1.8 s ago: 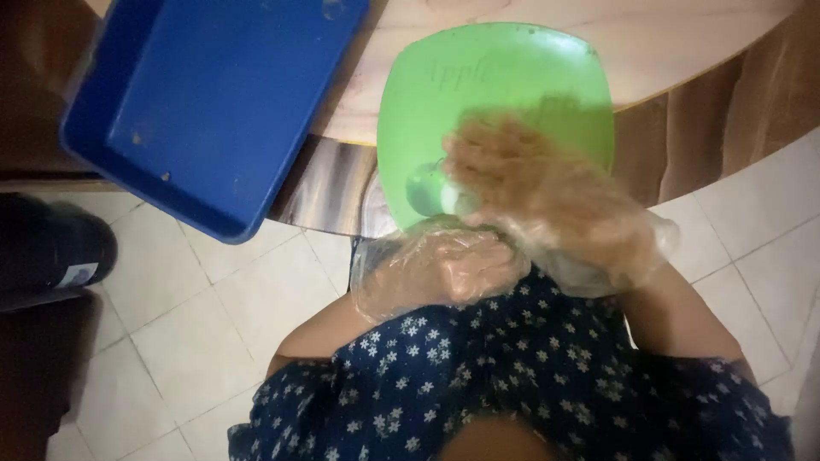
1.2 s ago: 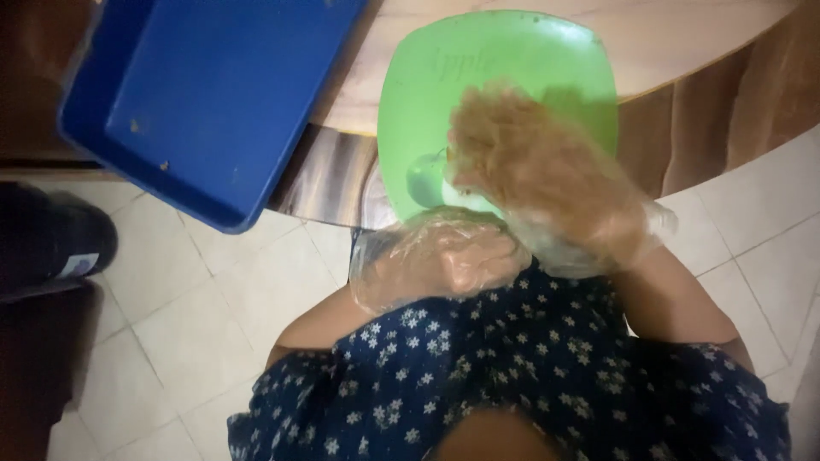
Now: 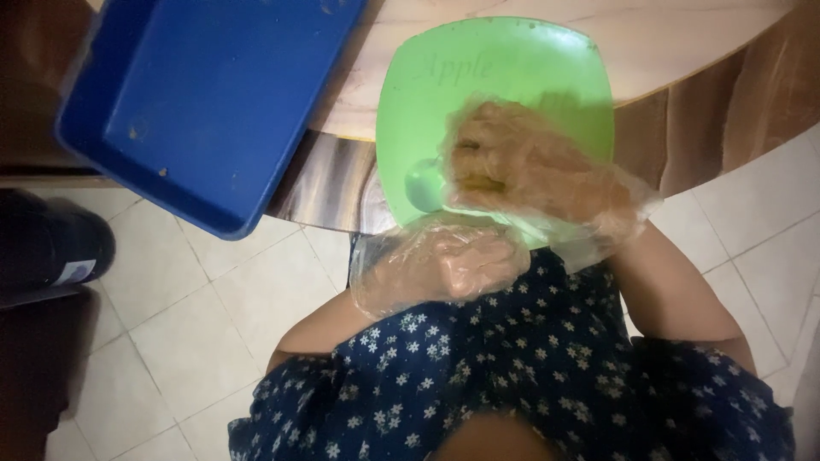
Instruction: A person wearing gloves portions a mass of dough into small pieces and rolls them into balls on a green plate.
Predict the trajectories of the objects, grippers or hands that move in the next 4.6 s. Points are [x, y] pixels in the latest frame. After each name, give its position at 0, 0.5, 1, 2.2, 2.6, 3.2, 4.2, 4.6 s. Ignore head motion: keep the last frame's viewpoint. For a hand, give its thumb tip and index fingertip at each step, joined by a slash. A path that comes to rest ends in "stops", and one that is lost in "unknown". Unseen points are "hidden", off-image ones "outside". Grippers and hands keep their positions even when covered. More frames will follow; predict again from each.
right hand: [454, 201]/[449, 191] [527, 155]/[517, 132] [536, 133]/[491, 88] [442, 133]/[423, 132] [465, 122]/[439, 100] [488, 141]/[445, 121] [586, 200]/[533, 172] [601, 128]/[552, 134]

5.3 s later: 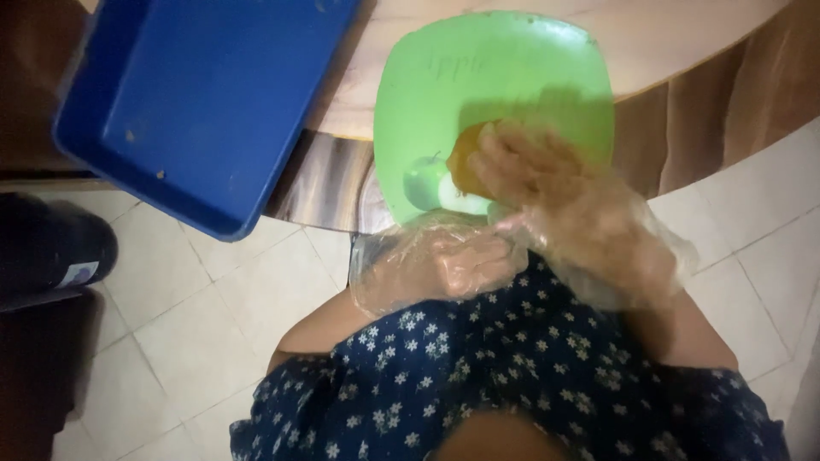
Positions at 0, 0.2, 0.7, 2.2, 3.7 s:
left hand: [500, 253]/[498, 255] [506, 243]/[510, 255] [500, 245]/[502, 262] [507, 242]/[516, 261] [513, 245]/[518, 262]
right hand: [512, 198]/[456, 197] [588, 178]/[486, 192] [475, 151]/[476, 181] [462, 110]/[478, 102] [571, 134]/[542, 156]

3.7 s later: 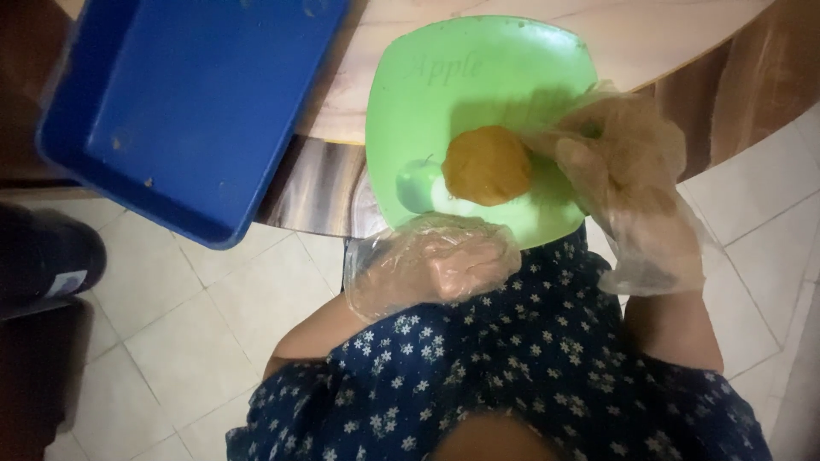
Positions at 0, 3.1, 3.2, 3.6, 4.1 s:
left hand: [504, 244]/[510, 261] [495, 250]/[491, 261] [499, 247]/[508, 260] [512, 251]/[512, 261] [502, 213]/[485, 118]
right hand: [558, 133]/[531, 155] [543, 126]/[503, 100] [561, 156]/[523, 111] [487, 188]/[499, 127] [511, 176]/[497, 140]

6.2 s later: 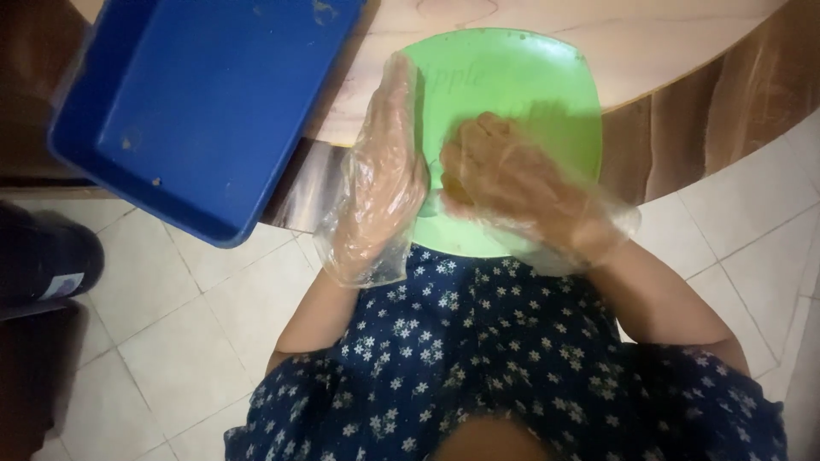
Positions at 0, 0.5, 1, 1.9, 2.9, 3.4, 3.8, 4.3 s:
large orange-brown dough mass: [466, 174] [480, 182] [467, 167] [469, 148] [485, 153] stops
left hand: [387, 137]/[402, 64] [400, 135]/[415, 64] [395, 142]/[418, 66] [420, 124]/[435, 83] [466, 164]/[485, 107] [484, 168]/[487, 107] [485, 171]/[484, 106] [475, 170]/[486, 105]
right hand: [450, 185]/[460, 166] [476, 217]/[477, 148] [435, 185]/[485, 192] [511, 139]/[514, 120] [504, 145]/[509, 155] [517, 129]/[511, 139] [509, 138]/[515, 159] [507, 142]/[502, 148]

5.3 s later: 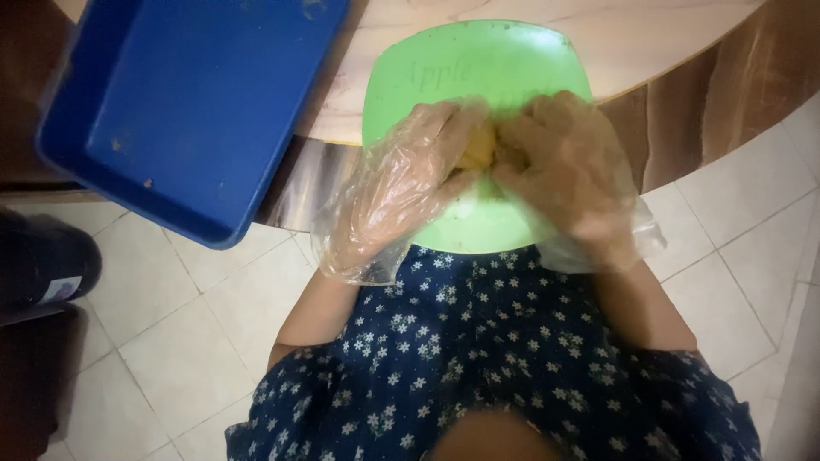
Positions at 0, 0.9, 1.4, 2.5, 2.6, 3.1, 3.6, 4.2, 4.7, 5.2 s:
small orange-brown dough ball: hidden hidden hidden [503, 138] [506, 134] [517, 112] [516, 104] [515, 92] stops
left hand: [471, 166]/[475, 99] [478, 165]/[466, 103] [472, 172]/[467, 113] [467, 171]/[472, 108] [471, 169]/[468, 110] [467, 168]/[461, 101] [472, 169]/[461, 104] [465, 167]/[461, 104] [469, 166]/[463, 100] [465, 165]/[468, 100]
right hand: [494, 149]/[513, 149] [491, 141]/[501, 135] [487, 150]/[499, 144] [510, 145]/[491, 116] [509, 149]/[486, 121] [535, 92]/[534, 81] [496, 113]/[501, 122] [588, 58]/[572, 110] [520, 82]/[527, 111] [501, 87]/[507, 120]

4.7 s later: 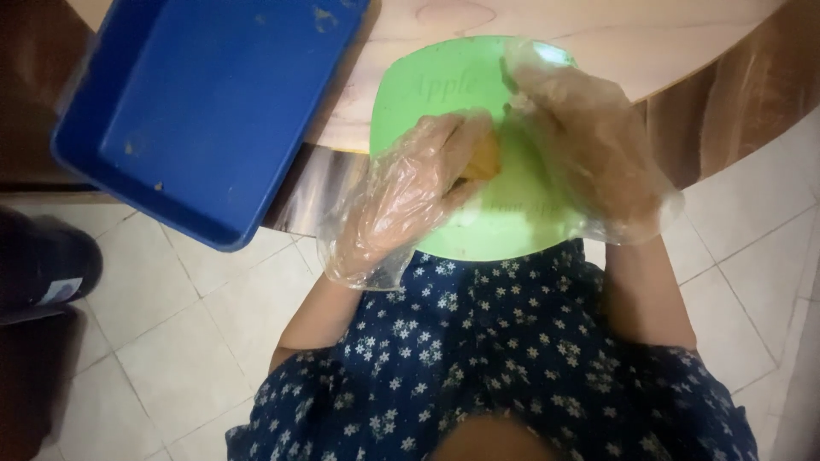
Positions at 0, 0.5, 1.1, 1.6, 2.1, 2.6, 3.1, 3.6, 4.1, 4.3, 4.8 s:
left hand: [476, 175]/[472, 111] [472, 173]/[477, 110] [471, 172]/[472, 110] [475, 172]/[475, 114] [477, 177]/[465, 114] [474, 176]/[472, 112] [474, 173]/[471, 114] [481, 171]/[480, 107] [474, 173]/[486, 118] [456, 166]/[480, 116] [459, 168]/[477, 111]
right hand: [528, 95]/[534, 123] [509, 99]/[515, 131] [562, 124]/[586, 133] [529, 95]/[508, 69] [526, 114]/[529, 114] [528, 89]/[532, 115] [531, 96]/[520, 109] [479, 150]/[495, 176] [496, 175]/[494, 164] [510, 154]/[509, 165] [488, 150]/[487, 157]

